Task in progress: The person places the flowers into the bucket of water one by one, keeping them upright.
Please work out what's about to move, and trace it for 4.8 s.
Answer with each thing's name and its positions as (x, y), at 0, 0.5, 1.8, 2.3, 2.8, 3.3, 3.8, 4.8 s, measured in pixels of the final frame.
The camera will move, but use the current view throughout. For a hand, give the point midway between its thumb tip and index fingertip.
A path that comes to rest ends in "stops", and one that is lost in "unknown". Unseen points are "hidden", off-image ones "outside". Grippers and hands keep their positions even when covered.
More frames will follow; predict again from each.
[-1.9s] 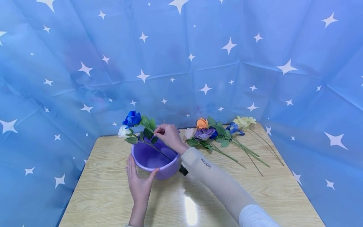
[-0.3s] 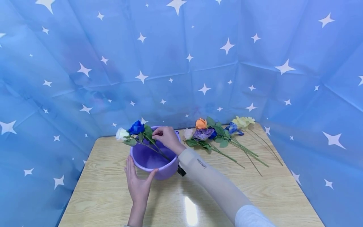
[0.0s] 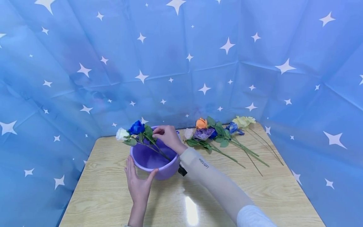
right hand: (157, 135) (161, 130) (182, 121) (192, 123) (200, 129) (208, 135) (216, 142) (223, 151)

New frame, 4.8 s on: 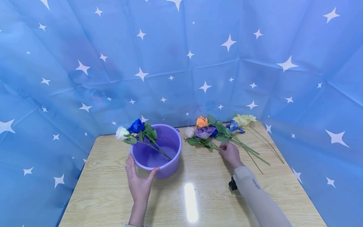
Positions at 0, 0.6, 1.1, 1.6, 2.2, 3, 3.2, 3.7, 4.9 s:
pale pink rose: (190, 132) (190, 133) (189, 133) (188, 127) (185, 122) (177, 112) (174, 110) (164, 104) (114, 107)
right hand: (224, 150) (225, 151) (225, 149) (224, 147) (221, 143) (214, 134) (212, 132) (203, 126) (166, 126)

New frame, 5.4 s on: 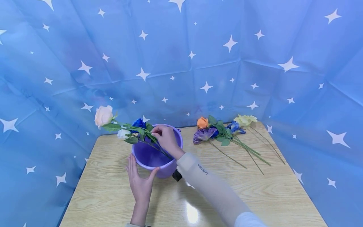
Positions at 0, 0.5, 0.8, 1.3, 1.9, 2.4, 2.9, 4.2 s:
pale pink rose: (104, 117) (111, 133) (120, 126) (127, 126) (130, 137) stops
right hand: (156, 133) (157, 143) (162, 148) (163, 151) (157, 140) (162, 133) (188, 127) (219, 143)

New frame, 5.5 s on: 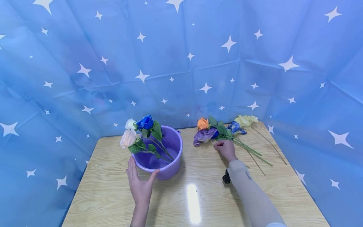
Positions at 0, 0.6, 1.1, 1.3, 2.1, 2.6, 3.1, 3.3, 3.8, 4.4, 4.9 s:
purple iris: (204, 136) (201, 130) (197, 120) (195, 117) (176, 102) (158, 94) (138, 90) (133, 93) (133, 103) (137, 115) (133, 120)
right hand: (219, 147) (216, 141) (212, 134) (210, 130) (194, 116) (176, 108) (157, 107) (153, 110) (151, 118) (154, 129) (152, 132)

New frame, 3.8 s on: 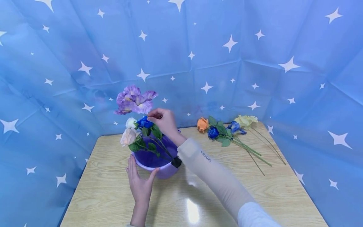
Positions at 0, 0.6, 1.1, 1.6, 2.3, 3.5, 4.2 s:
purple iris: (135, 101) (140, 114) (135, 118) (133, 120) (131, 123) (133, 125) (135, 126)
right hand: (151, 117) (154, 128) (152, 131) (150, 132) (149, 136) (150, 140) (150, 137)

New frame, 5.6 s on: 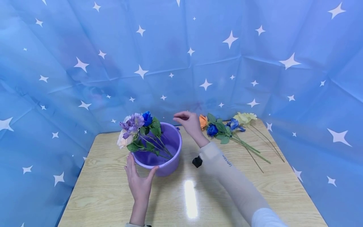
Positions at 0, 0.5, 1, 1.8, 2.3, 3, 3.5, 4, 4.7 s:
pale yellow iris: (245, 118) (245, 118) (245, 118) (245, 118) (245, 118) (245, 120) (246, 119) (241, 113) (227, 110)
right hand: (178, 117) (196, 114) (212, 117) (245, 118) (262, 126) (265, 134) (265, 134) (263, 128) (252, 124)

